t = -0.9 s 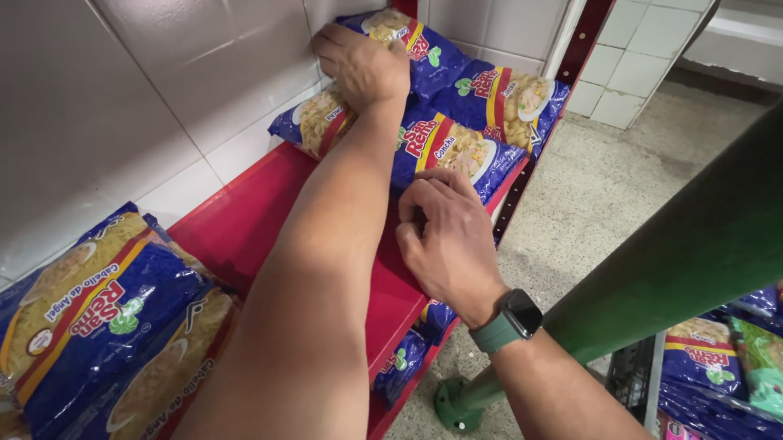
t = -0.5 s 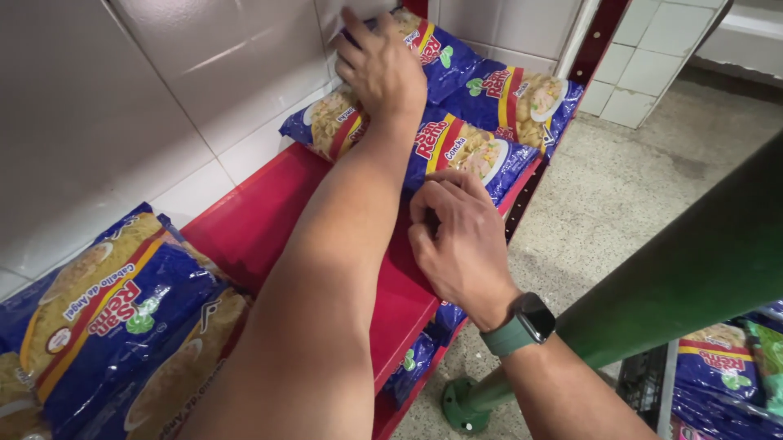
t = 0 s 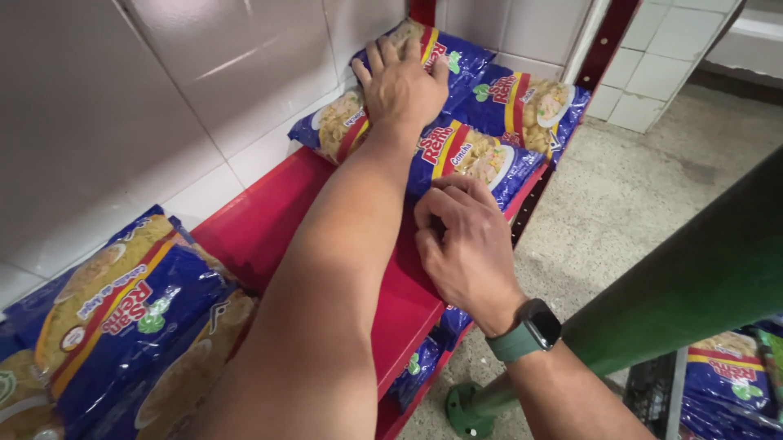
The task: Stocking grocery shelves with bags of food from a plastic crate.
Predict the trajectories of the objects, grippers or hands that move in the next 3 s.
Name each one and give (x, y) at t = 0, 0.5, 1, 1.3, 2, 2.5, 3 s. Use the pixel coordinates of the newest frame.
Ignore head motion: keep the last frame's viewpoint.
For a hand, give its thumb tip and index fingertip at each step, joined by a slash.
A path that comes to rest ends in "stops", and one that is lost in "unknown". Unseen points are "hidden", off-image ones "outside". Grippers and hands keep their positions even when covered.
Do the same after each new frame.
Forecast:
left hand: (440, 58)/(410, 33) (439, 48)/(398, 31) (421, 82)/(403, 75) (423, 111)/(414, 117) (537, 214)/(520, 209) outside unknown
right hand: (433, 231)/(427, 229) (430, 227)/(422, 230) (424, 233)/(408, 196) (420, 226)/(411, 193) (441, 262)/(446, 255) outside/(532, 439) outside

